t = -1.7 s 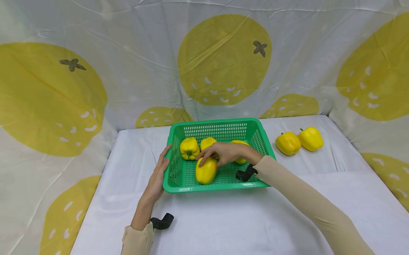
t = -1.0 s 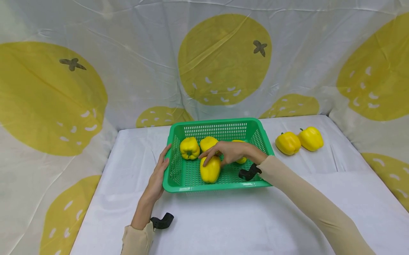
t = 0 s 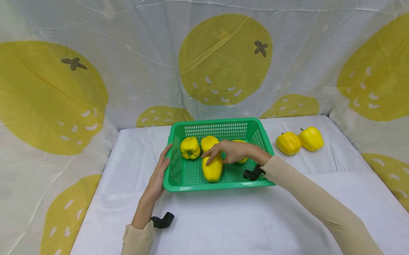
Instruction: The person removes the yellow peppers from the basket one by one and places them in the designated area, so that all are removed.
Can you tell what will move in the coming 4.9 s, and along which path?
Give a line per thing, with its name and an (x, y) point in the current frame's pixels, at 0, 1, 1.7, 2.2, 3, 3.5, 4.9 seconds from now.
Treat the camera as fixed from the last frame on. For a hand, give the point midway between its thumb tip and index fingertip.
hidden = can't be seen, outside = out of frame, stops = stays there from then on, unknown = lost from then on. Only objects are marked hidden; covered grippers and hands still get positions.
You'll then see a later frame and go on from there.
yellow bell pepper: (212, 169) (218, 165) (219, 165) (218, 166) (219, 168) (218, 168) (228, 153)
right hand: (211, 165) (215, 163) (217, 155) (215, 158) (213, 162) (212, 166) (225, 148)

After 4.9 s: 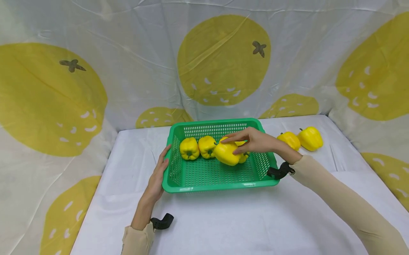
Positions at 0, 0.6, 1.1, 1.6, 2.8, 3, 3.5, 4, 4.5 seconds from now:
yellow bell pepper: (227, 153) (251, 141) (281, 134) (312, 132) (339, 133) (339, 134) (336, 139) (335, 141) (335, 142)
right hand: (224, 148) (248, 137) (279, 128) (309, 126) (338, 127) (337, 127) (333, 132) (332, 135) (331, 135)

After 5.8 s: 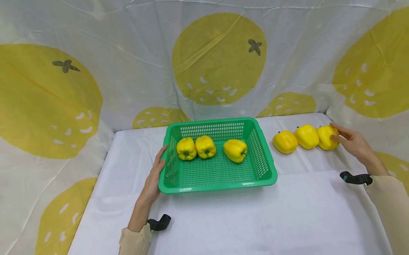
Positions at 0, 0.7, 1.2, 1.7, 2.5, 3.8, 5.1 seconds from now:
right hand: (328, 128) (309, 113) (286, 105) (259, 101) (233, 101) (219, 131) (223, 148)

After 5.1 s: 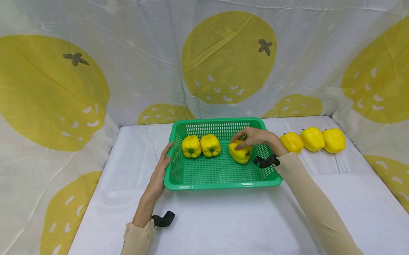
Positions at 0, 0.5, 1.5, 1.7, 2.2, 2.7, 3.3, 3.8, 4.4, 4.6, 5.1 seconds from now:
yellow bell pepper: (240, 151) (239, 150) (235, 145) (234, 141) (239, 135) (254, 136) (270, 144) (278, 148) (281, 151) stops
right hand: (228, 147) (227, 147) (229, 143) (228, 139) (234, 132) (251, 134) (267, 141) (275, 147) (277, 150) stops

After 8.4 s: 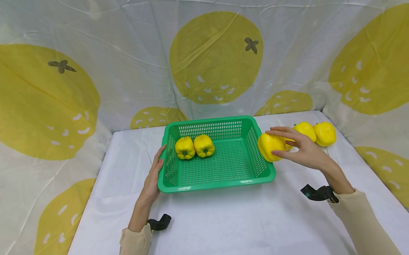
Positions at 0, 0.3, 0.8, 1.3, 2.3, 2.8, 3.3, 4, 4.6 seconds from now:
yellow bell pepper: (272, 146) (272, 145) (273, 144) (280, 145) (296, 155) (298, 160) stops
right hand: (267, 143) (263, 143) (266, 141) (274, 142) (290, 152) (292, 157) stops

